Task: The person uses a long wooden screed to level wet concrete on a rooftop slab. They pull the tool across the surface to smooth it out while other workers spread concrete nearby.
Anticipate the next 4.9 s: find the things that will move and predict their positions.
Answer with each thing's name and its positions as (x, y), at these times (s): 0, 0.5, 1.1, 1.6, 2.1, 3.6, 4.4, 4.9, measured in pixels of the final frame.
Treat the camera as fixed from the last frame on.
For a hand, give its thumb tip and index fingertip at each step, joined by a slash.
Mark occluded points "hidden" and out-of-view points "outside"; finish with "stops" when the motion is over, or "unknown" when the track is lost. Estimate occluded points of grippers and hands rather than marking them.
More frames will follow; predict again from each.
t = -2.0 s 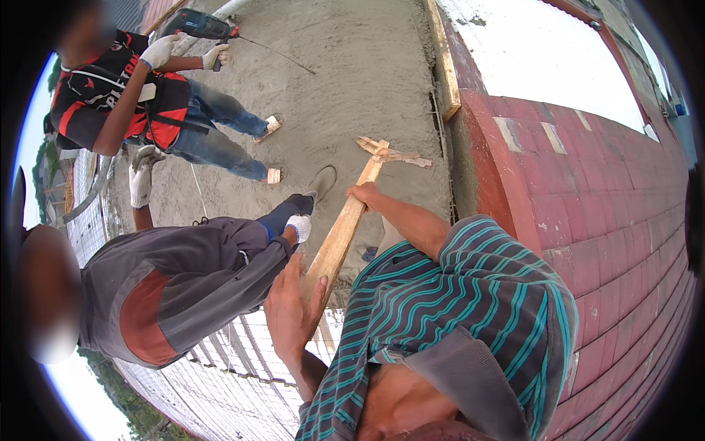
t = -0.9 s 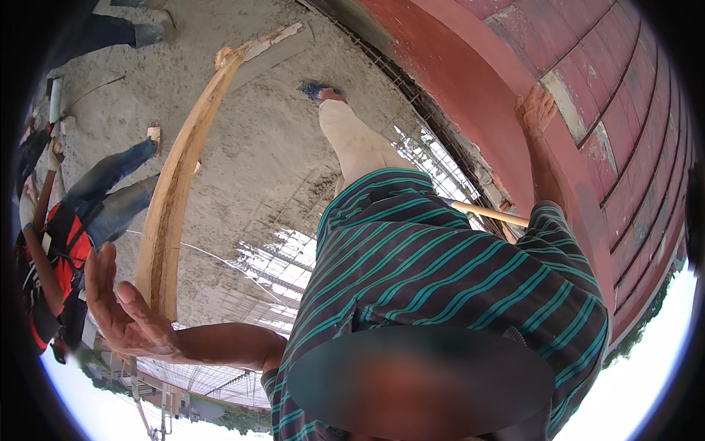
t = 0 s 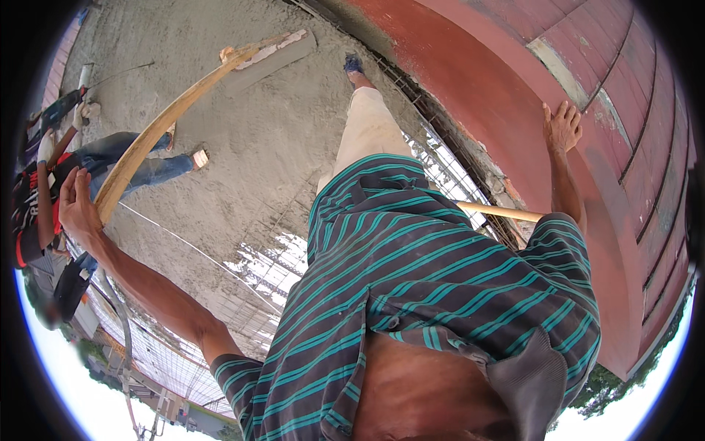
long-handled wooden screed: (163, 123) (181, 121) (216, 84) (240, 79) (317, 77) (283, 88) (303, 84) (291, 77)
left hand: (78, 173)/(76, 169) (93, 186)/(93, 179) (107, 179)/(106, 180) (153, 94)/(144, 110) (297, 81)/(257, 71) (225, 99)/(213, 106) (239, 120)/(231, 121) (222, 111)/(217, 114)
right hand: (545, 105)/(567, 100) (542, 104)/(565, 100) (540, 106)/(560, 101) (500, 179)/(502, 164) (508, 215)/(510, 208) (507, 158)/(501, 146) (519, 83)/(532, 68) (518, 90)/(531, 68)

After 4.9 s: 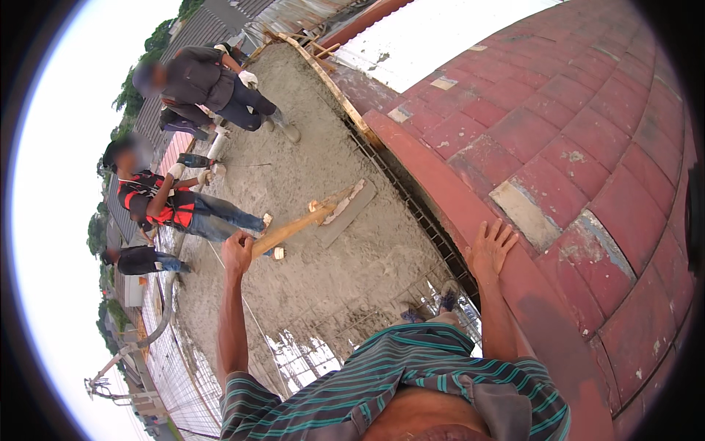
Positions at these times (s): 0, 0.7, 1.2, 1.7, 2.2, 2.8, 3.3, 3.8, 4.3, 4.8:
long-handled wooden screed: (286, 232) (286, 235) (280, 243) (277, 239) (276, 237) (276, 235) (272, 232) (273, 234) (269, 234) (266, 231)
left hand: (248, 238)/(249, 237) (259, 244)/(258, 242) (269, 249)/(267, 246) (266, 238)/(266, 238) (266, 235)/(265, 235) (266, 234)/(265, 235) (264, 230)/(263, 231) (259, 228)/(260, 229) (257, 227)/(258, 226) (256, 223)/(258, 222)

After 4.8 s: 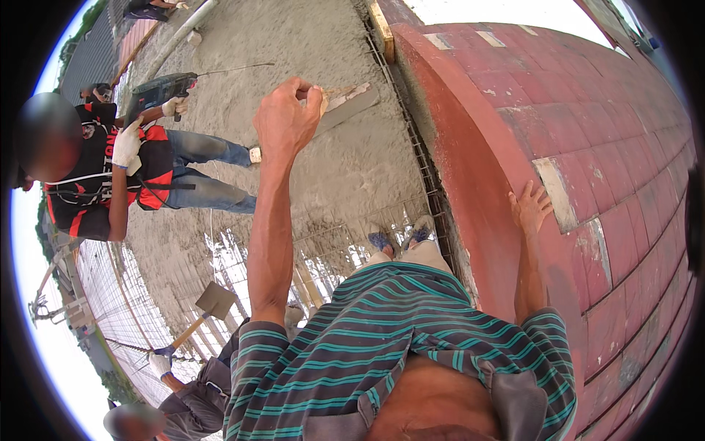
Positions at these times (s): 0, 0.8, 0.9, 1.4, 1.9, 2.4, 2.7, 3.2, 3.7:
long-handled wooden screed: (325, 105) (275, 54) (263, 42) (259, 13) (264, 62) (245, 63) (240, 20) (233, 34) (232, 47)
left hand: (316, 88)/(310, 88) (277, 42)/(271, 42) (262, 32)/(257, 33) (208, 1)/(206, 6) (208, 10)/(215, 10) (179, 35)/(191, 35) (184, 43)/(196, 44) (165, 75)/(166, 69) (177, 84)/(180, 80)
right hand: (513, 195)/(534, 182) (519, 197)/(535, 186) (514, 194)/(528, 185) (445, 119)/(452, 119) (289, 72)/(287, 84) (266, 68)/(267, 78) (273, 53)/(278, 67) (322, 73)/(328, 81) (365, 56)/(372, 59)

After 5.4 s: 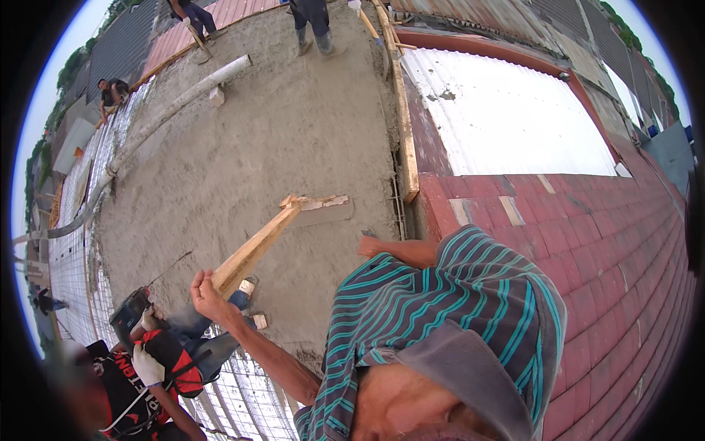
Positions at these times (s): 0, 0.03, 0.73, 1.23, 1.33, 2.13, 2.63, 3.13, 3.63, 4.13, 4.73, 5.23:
long-handled wooden screed: (258, 245) (258, 246) (261, 243) (262, 246) (266, 246) (311, 278) (311, 260) (255, 137) (254, 131) (268, 188) (297, 258) (243, 181)
left hand: (205, 277)/(200, 270) (205, 278)/(201, 270) (207, 283)/(203, 275) (210, 287)/(205, 280) (211, 291)/(207, 283) (328, 355)/(324, 375) (362, 383)/(352, 388) (273, 186)/(275, 201) (266, 163)/(268, 176) (287, 238)/(290, 253) (341, 347)/(339, 359) (279, 230)/(281, 243)
right hand: (366, 254)/(366, 251) (363, 255)/(364, 251) (360, 257)/(358, 255) (352, 264)/(351, 259) (342, 257)/(343, 261) (303, 261)/(320, 256) (307, 269)/(322, 259) (251, 134)/(262, 128) (257, 143)/(265, 134) (272, 205)/(281, 194) (292, 261)/(305, 254) (238, 182)/(248, 175)

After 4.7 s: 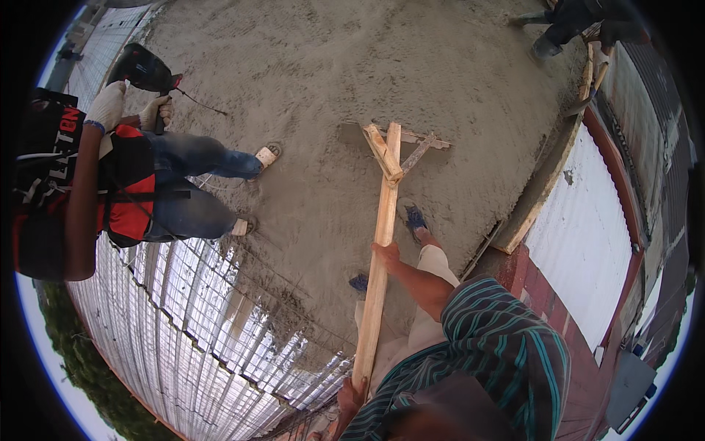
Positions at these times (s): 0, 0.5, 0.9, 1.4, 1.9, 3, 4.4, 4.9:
long-handled wooden screed: (381, 251) (387, 107) (398, 113) (377, 226) (351, 299) (317, 374) (326, 396) (283, 413)
left hand: (365, 380)/(351, 383) (391, 213)/(377, 223) (408, 173)/(400, 187) (370, 324)/(360, 330) (339, 384)/(330, 388) (291, 438)/(283, 439) (278, 440)/(271, 438) outside
right hand: (371, 246)/(386, 245) (377, 100)/(392, 100) (389, 109)/(405, 87) (373, 218)/(393, 191) (353, 277)/(375, 252) (328, 339)/(351, 329) (341, 367)/(364, 361) (289, 395)/(313, 394)

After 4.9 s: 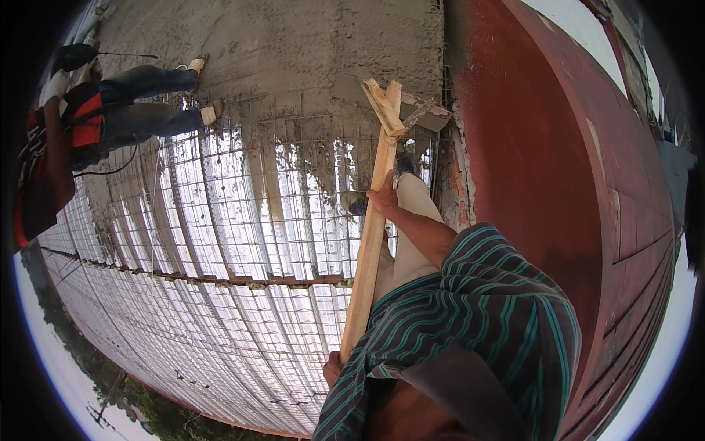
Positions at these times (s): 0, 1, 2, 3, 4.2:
long-handled wooden screed: (376, 215) (365, 190) (368, 178) (400, 257) (452, 142)
left hand: (351, 351)/(342, 356) (378, 312)/(373, 323) (437, 307)/(388, 273) (565, 28)/(497, 7) outside
right hand: (368, 192)/(395, 168) (351, 163)/(370, 133) (371, 143)/(373, 143) (591, 168)/(606, 162) (581, 187)/(598, 188)

